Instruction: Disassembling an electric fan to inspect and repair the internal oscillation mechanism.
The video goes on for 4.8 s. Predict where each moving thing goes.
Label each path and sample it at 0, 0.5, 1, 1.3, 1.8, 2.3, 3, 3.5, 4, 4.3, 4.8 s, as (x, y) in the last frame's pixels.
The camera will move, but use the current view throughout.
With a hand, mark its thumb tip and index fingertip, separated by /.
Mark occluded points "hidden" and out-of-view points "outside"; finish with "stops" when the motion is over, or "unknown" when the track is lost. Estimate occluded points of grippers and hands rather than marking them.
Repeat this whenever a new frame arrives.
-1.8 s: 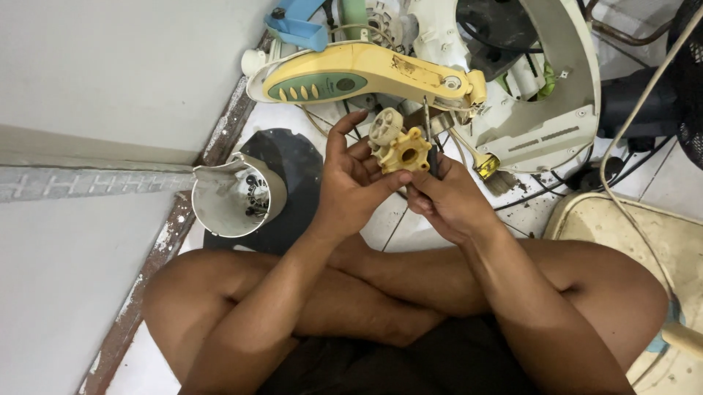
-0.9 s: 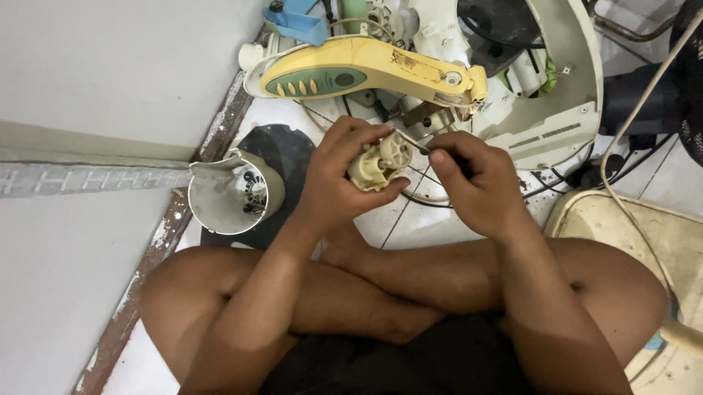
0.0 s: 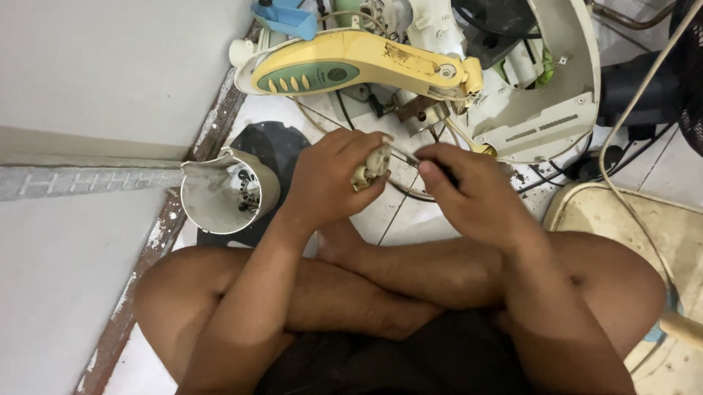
black-handled screwdriver: (424, 166) (431, 175) (429, 175) (428, 188) (408, 195) (410, 195) (412, 190) (413, 191) (410, 184) (408, 172) (406, 171)
yellowed plastic gearbox housing: (367, 170) (366, 166) (364, 166) (367, 180) (356, 192) (355, 194) (357, 191) (356, 191) (355, 186) (353, 181) (352, 180)
left hand: (389, 175)/(386, 143) (387, 172)/(387, 139) (384, 172)/(384, 139) (379, 191)/(386, 160) (369, 205)/(369, 177) (369, 202)/(370, 178) (372, 204)/(373, 175) (373, 202)/(374, 174) (371, 198)/(372, 171) (371, 198)/(370, 169) (371, 192)/(368, 164)
right hand: (421, 160)/(412, 157) (424, 179)/(416, 164) (424, 181)/(416, 166) (423, 193)/(416, 179) (405, 203)/(396, 190) (409, 197)/(400, 190) (413, 201)/(413, 159) (417, 197)/(415, 179) (424, 188)/(426, 158) (432, 149)/(427, 145) (438, 153)/(432, 145)

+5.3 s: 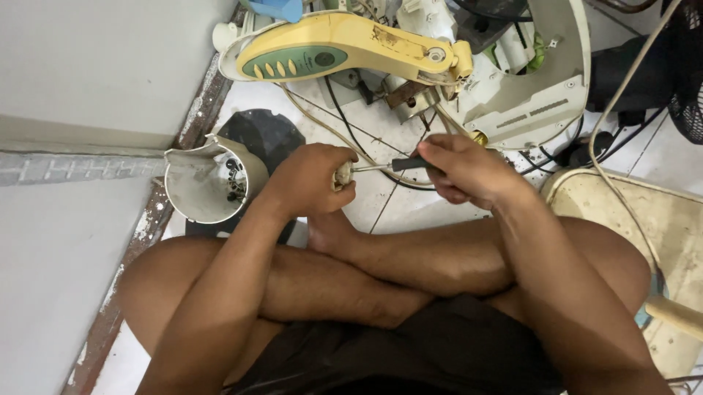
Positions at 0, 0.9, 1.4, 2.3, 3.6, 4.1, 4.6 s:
black-handled screwdriver: (395, 165) (402, 186) (406, 208) hidden hidden (403, 132) (381, 150)
yellowed plastic gearbox housing: (342, 174) (347, 187) (367, 241) hidden (442, 112) (338, 74) (322, 116)
round white gear with metal shaft: hidden hidden hidden outside hidden (373, 94) (353, 123)
small white gearbox cover: hidden hidden hidden hidden (426, 129) (321, 83) hidden
left hand: (359, 186)/(358, 160) (357, 201)/(363, 170) (392, 252)/(424, 171) unknown
right hand: (423, 146)/(416, 159) (405, 188)/(404, 193) (385, 218)/(377, 204) outside (452, 154)/(486, 91) (395, 139)/(397, 106) (379, 155)/(375, 151)

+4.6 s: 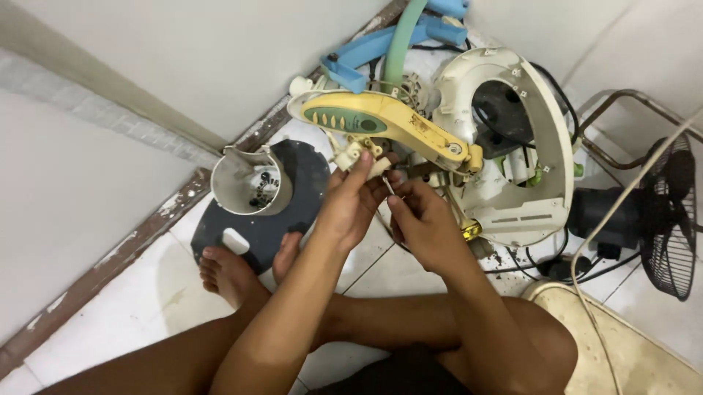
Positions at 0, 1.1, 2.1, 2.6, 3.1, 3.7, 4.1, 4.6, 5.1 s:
black-handled screwdriver: (394, 195) (380, 177) (400, 176) (397, 176) (391, 184) (389, 194) (374, 199) (409, 212) (421, 199)
yellowed plastic gearbox housing: (358, 155) (331, 117) (349, 139) (346, 139) (347, 138) (351, 146) (351, 157) (350, 172) (350, 172)
round white gear with metal shaft: (379, 168) (350, 139) (365, 149) (364, 149) (368, 152) (368, 177) (364, 184) (391, 188) (407, 204)
left hand: (368, 152)/(377, 150) (336, 119)/(359, 126) (357, 131)/(371, 134) (356, 130)/(368, 135) (368, 136)/(370, 141) (361, 156)/(363, 164) (356, 171)/(361, 167) (406, 202)/(383, 166) (397, 216)/(383, 184)
right hand: (392, 198)/(389, 195) (394, 176)/(385, 170) (398, 181)/(397, 173) (393, 180)/(395, 171) (396, 181)/(390, 185) (394, 192)/(384, 196) (377, 193)/(366, 195) (401, 190)/(387, 188) (404, 190)/(406, 203)

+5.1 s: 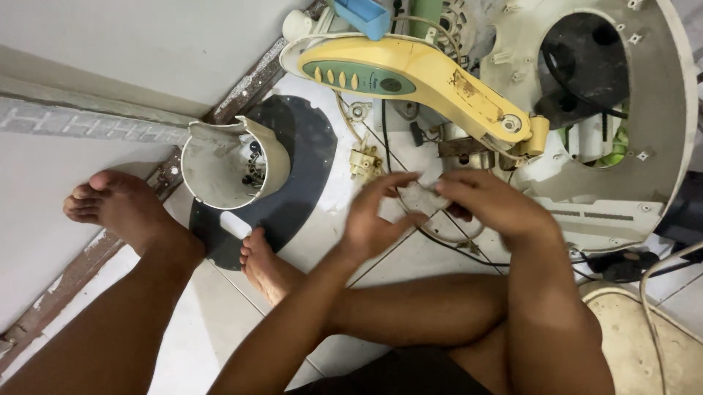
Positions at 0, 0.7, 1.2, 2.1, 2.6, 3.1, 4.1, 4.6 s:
black-handled screwdriver: (456, 195) (482, 173) (488, 171) (487, 171) (450, 181) (440, 193) (445, 183) (484, 148)
yellowed plastic gearbox housing: (365, 162) (371, 150) (398, 152) (383, 130) (398, 140) (412, 147) (400, 147) (390, 139)
round white gear with metal shaft: (437, 195) (470, 144) (489, 145) (487, 144) (432, 175) (428, 184) (407, 182) (448, 146)
left hand: (423, 212)/(407, 170) (374, 164)/(359, 127) (403, 169)/(384, 123) (358, 142)/(398, 129) (402, 160)/(384, 122) (410, 163)/(395, 134) (392, 152)/(400, 145) (373, 140)/(389, 132)
right hand: (434, 179)/(435, 191) (486, 137)/(464, 150) (512, 140)/(476, 143) (508, 141)/(474, 144) (410, 194)/(436, 169) (411, 201)/(444, 198) (416, 186)/(418, 157) (461, 157)/(458, 146)

